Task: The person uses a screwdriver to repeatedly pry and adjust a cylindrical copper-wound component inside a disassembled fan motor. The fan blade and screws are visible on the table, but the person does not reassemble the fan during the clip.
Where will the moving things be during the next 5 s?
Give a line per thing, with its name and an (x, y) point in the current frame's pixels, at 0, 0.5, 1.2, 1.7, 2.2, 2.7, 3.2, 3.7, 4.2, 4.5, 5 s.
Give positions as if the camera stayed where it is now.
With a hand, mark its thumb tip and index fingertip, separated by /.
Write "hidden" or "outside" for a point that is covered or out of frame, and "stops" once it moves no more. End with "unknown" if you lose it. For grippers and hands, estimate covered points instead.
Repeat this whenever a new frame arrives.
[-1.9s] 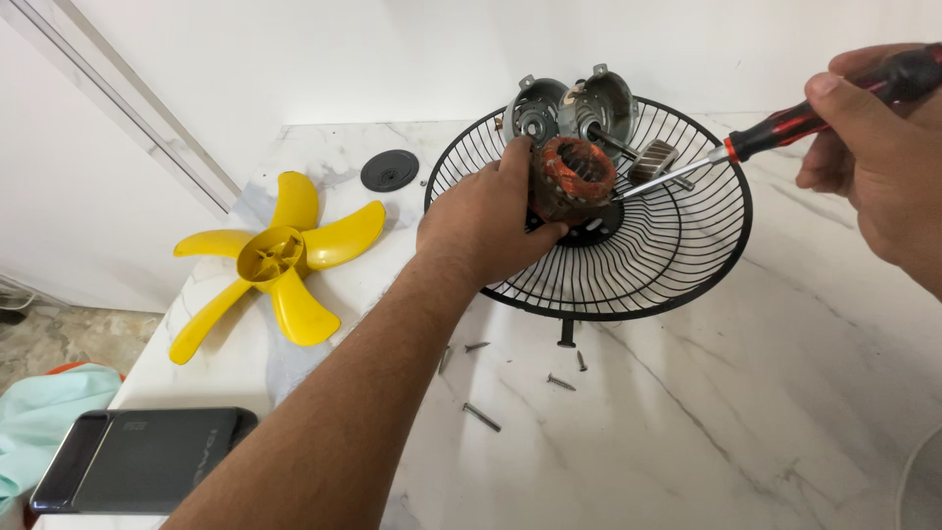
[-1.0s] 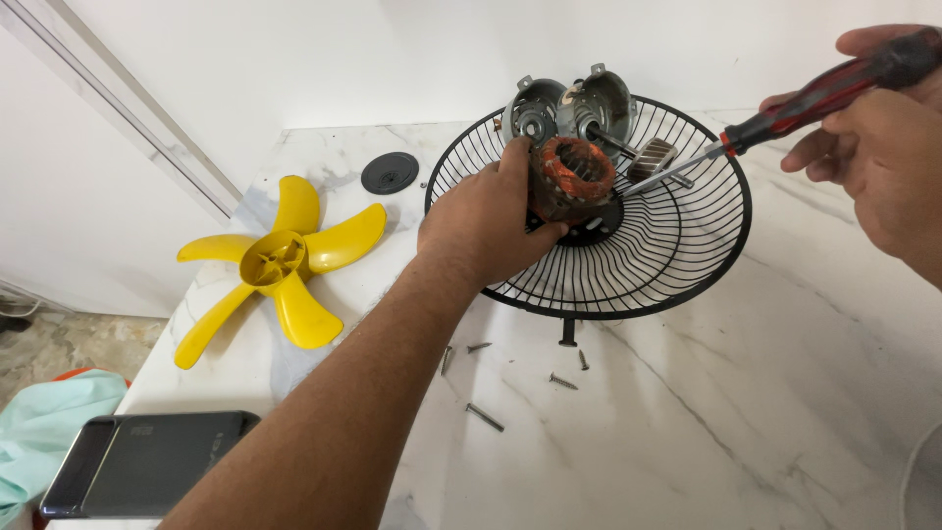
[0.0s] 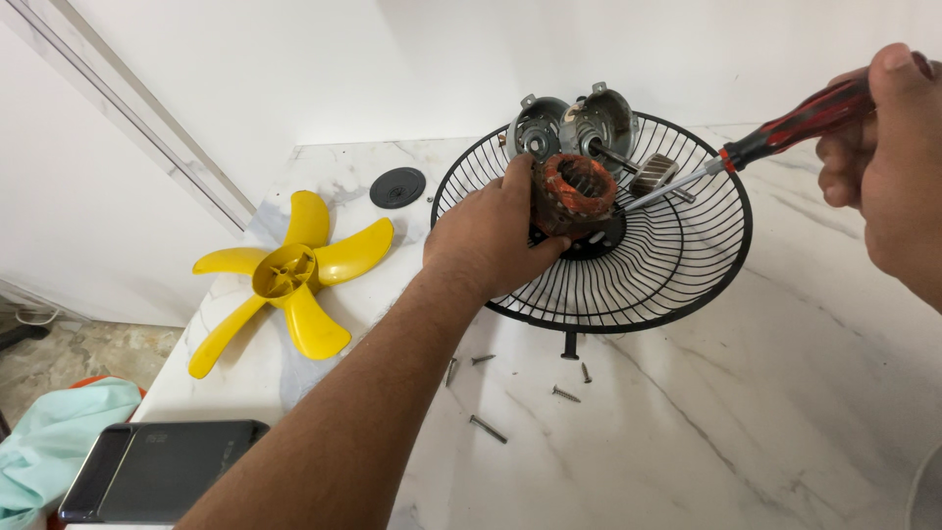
right hand: (895, 71)/(836, 120) (872, 101)/(862, 86) (852, 116)/(857, 81) (859, 117)/(856, 74) (855, 83)/(845, 88) (848, 123)/(832, 82) (840, 96)/(840, 95) (843, 105)/(845, 79) (840, 107)/(843, 73) (841, 119)/(845, 69) (818, 104)/(844, 92)

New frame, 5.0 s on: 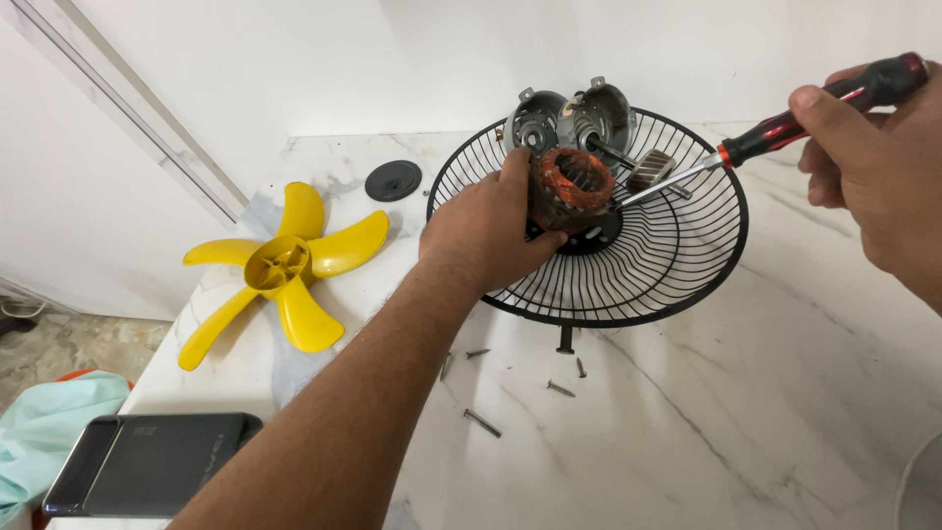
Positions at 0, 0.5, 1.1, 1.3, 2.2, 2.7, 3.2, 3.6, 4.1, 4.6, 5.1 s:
right hand: (813, 106)/(838, 94) (840, 115)/(846, 83) (845, 111)/(843, 88) (832, 131)/(838, 76) (846, 103)/(833, 116) (841, 123)/(843, 70) (846, 101)/(843, 85) (840, 103)/(844, 94) (832, 88)/(830, 84) (808, 73)/(810, 80) (808, 79)/(803, 96)

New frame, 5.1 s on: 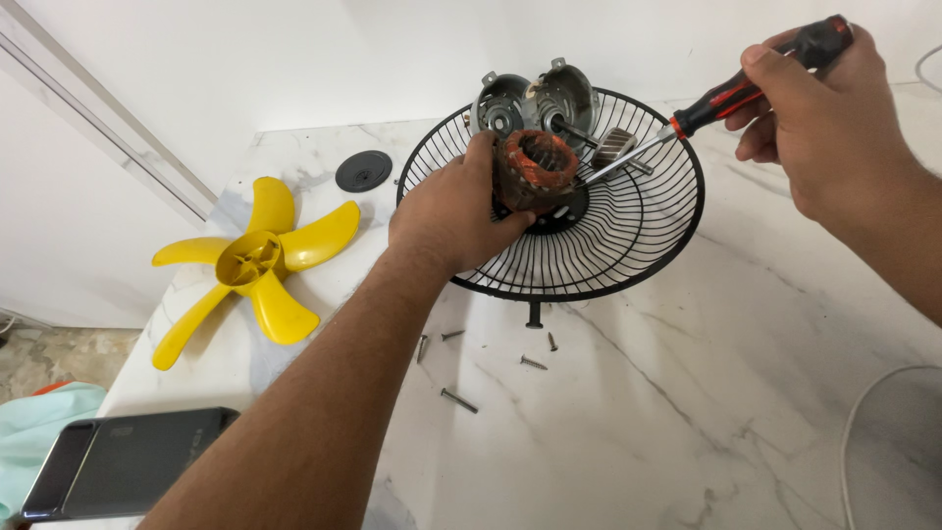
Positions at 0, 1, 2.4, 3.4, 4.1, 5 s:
right hand: (754, 53)/(750, 70) (773, 70)/(776, 38) (776, 81)/(782, 55) (774, 90)/(766, 52) (769, 105)/(780, 49) (799, 61)/(779, 56)

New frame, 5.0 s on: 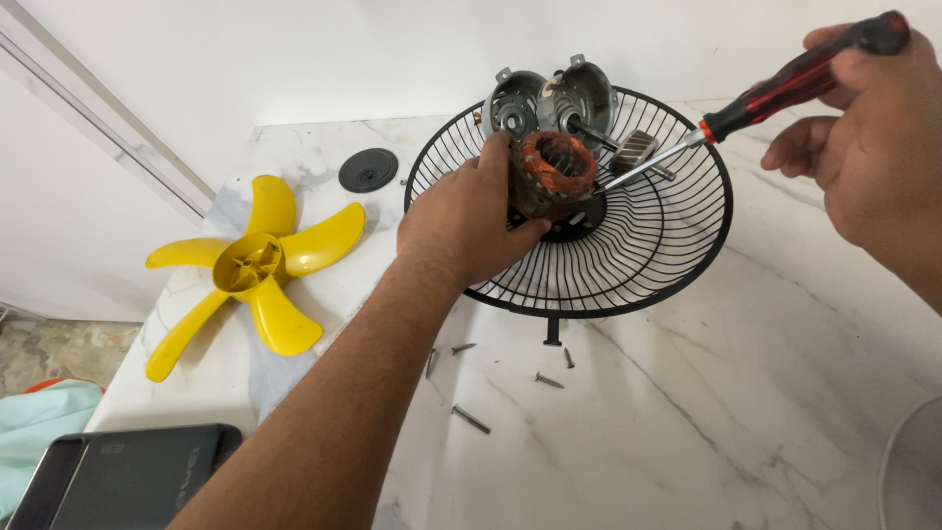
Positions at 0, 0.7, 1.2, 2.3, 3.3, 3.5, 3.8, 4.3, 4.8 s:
right hand: (847, 58)/(821, 52) (826, 79)/(828, 52) (797, 77)/(833, 59) (822, 87)/(825, 63) (799, 94)/(823, 44) (804, 97)/(816, 46) (805, 82)/(817, 47) (820, 104)/(828, 47) (815, 97)/(826, 36)

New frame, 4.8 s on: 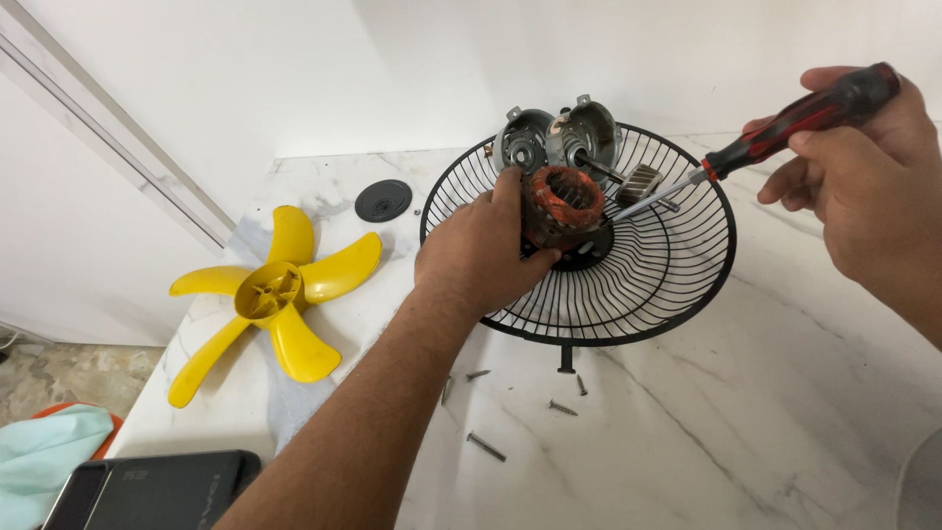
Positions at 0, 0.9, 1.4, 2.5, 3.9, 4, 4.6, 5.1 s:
right hand: (815, 139)/(823, 83) (809, 141)/(799, 100) (796, 125)/(800, 118) (804, 124)/(811, 107) (822, 136)/(823, 103) (818, 134)/(828, 100) (813, 142)/(819, 96) (799, 125)/(806, 125)

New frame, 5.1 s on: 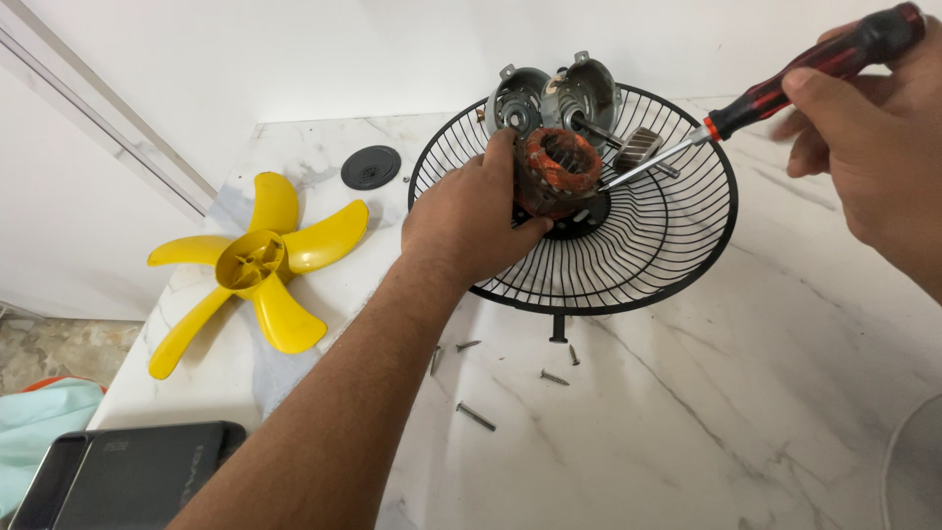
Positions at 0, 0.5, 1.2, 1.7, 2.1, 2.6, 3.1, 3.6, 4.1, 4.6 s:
right hand: (808, 81)/(814, 81) (830, 89)/(839, 53) (823, 94)/(830, 50) (826, 79)/(827, 49) (820, 90)/(827, 47) (791, 69)/(799, 70) (795, 70)/(816, 49) (793, 85)/(812, 53) (783, 85)/(806, 56) (793, 82)/(817, 65)

